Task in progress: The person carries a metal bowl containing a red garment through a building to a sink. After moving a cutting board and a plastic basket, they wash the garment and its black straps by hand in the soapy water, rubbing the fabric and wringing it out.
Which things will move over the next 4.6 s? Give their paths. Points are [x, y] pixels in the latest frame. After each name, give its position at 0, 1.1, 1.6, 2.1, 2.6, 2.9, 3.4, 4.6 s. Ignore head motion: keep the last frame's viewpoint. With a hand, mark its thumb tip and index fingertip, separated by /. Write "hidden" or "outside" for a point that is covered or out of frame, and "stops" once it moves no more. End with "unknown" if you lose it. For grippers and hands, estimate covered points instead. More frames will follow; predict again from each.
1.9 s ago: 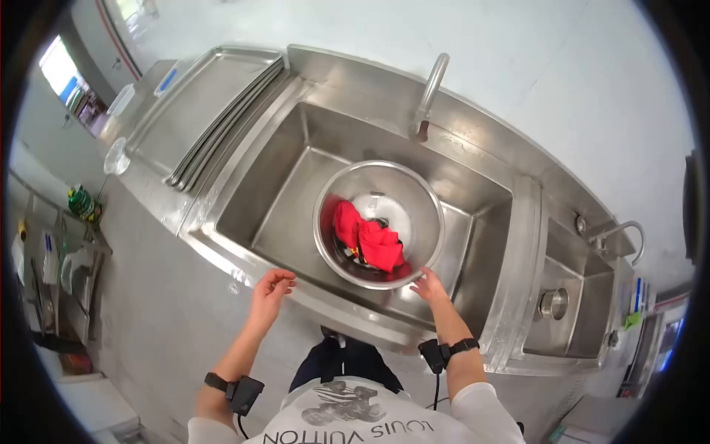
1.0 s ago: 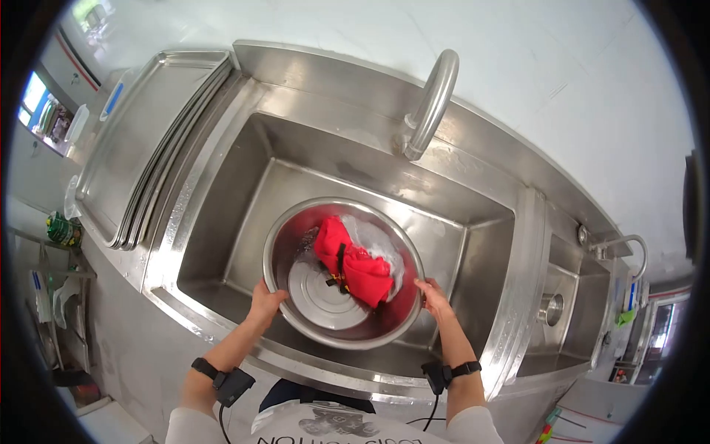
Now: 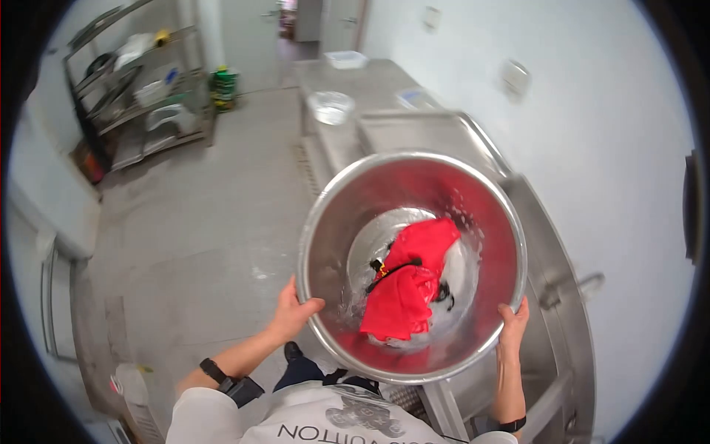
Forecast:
large metal bowl: [412, 268] [202, 129] [238, 61] [271, 44] [295, 44] [297, 47] [299, 45] [285, 31]
left hand: [320, 304]/[316, 282] [157, 144]/[156, 142] [203, 63]/[203, 62] [244, 36]/[245, 36] [270, 36]/[271, 35] [274, 38]/[275, 38] [276, 40]/[272, 43] [265, 27]/[265, 28]
right hand: [501, 307]/[507, 291] [244, 109]/[247, 106] [270, 50]/[274, 48] [296, 38]/[300, 37] [314, 40]/[317, 39] [314, 45]/[317, 45] [316, 37]/[319, 37] [306, 23]/[308, 23]

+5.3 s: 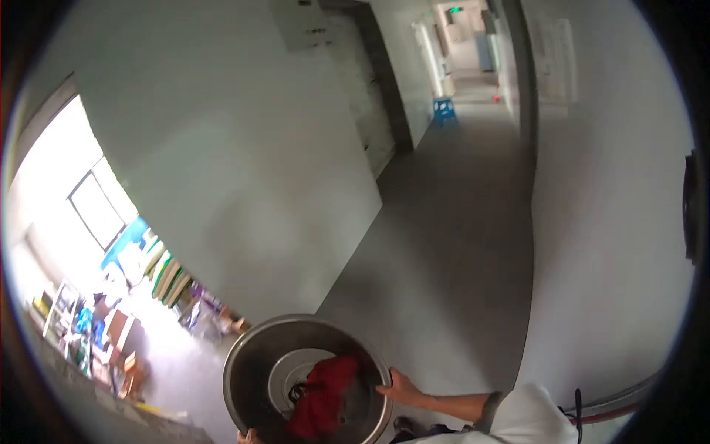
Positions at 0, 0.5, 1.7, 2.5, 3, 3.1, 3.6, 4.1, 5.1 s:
large metal bowl: [307, 384] [352, 267] [430, 134] [450, 99] [456, 89] [457, 87] [456, 83] [454, 77] [432, 72]
left hand: [247, 428]/[246, 427] [289, 298]/[289, 300] [397, 140]/[396, 142] [427, 103]/[425, 105] [438, 93]/[437, 94] [439, 91]/[438, 92] [441, 86]/[440, 87] [442, 82]/[441, 83] [427, 77]/[426, 77]
right hand: [375, 387]/[385, 378] [405, 280]/[410, 270] [455, 134]/[457, 135] [467, 99]/[469, 101] [470, 89]/[472, 90] [471, 87]/[472, 87] [468, 83]/[469, 84] [465, 75]/[466, 76] [440, 69]/[440, 69]

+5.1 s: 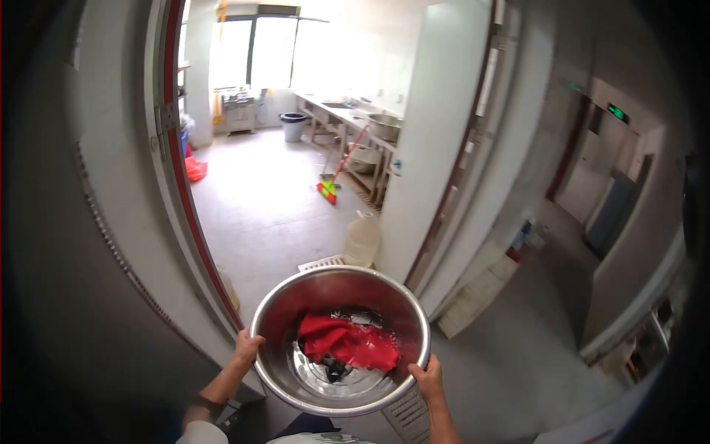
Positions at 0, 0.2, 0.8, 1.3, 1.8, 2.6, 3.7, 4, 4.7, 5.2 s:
large metal bowl: [339, 341] [331, 295] [289, 202] [267, 156] [261, 131] [262, 108] [271, 95] [276, 95] [280, 95] [282, 92]
left hand: [264, 342]/[264, 335] [266, 304]/[266, 300] [243, 221]/[242, 219] [234, 164]/[233, 163] [234, 142]/[233, 141] [243, 113]/[242, 113] [258, 96]/[258, 96] [265, 95]/[265, 96] [271, 94]/[272, 95] [273, 91]/[273, 92]
right hand: [410, 366]/[416, 358] [393, 308]/[398, 301] [327, 198]/[329, 197] [294, 158]/[296, 158] [282, 128]/[282, 130] [276, 107]/[277, 109] [281, 95]/[282, 95] [284, 95]/[286, 94] stops

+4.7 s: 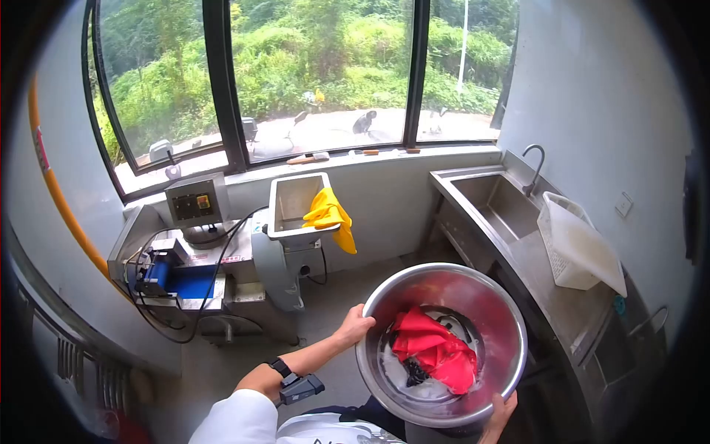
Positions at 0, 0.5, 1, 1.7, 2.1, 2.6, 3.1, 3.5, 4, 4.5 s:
large metal bowl: [442, 345] [443, 294] [480, 207] [498, 184] [495, 208] [487, 225] stops
white cutting board: [587, 246] [587, 246] [587, 246] [587, 246] [587, 246] [587, 246] [587, 246] [579, 242] [562, 241] [528, 207]
left hand: [373, 320]/[374, 315] [376, 277]/[377, 271] [421, 191]/[421, 187] [468, 163]/[470, 163] [473, 186]/[473, 187] [462, 205]/[460, 205] [494, 198]/[497, 197] [550, 224]/[549, 231] [533, 215]/[534, 218] [485, 183]/[485, 182]
right hand: [496, 396]/[503, 384] [503, 337]/[507, 328] [521, 238]/[524, 237] [520, 210]/[521, 212] [510, 237]/[511, 243] [497, 249]/[496, 257] [545, 266]/[538, 269] [568, 262]/[567, 265] [602, 296]/[596, 300] [596, 250]/[592, 248]

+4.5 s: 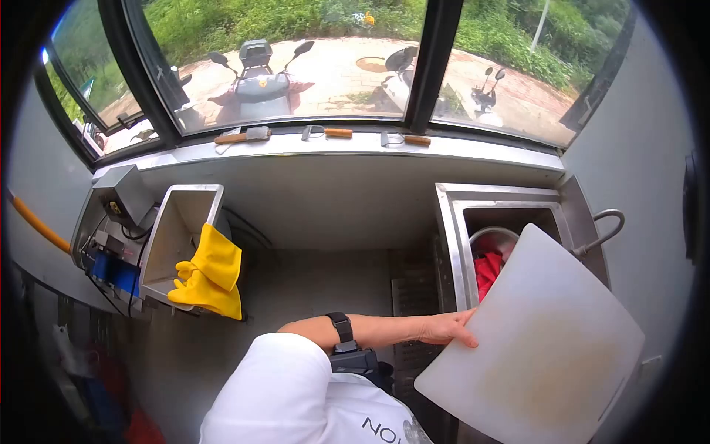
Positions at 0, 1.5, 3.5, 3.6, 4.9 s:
white cutting board: [541, 344] [172, 235] [638, 114] stops
white plastic basket: [576, 354] [576, 354] outside outside outside
left hand: [464, 342]/[487, 307] [158, 320]/[180, 310] [589, 387]/[576, 395] [587, 401]/[573, 410] [571, 424]/[559, 438]
right hand: outside/[565, 434] [389, 248]/[381, 242] [503, 431]/[502, 436] [506, 431]/[502, 437] [566, 409]/[553, 417]

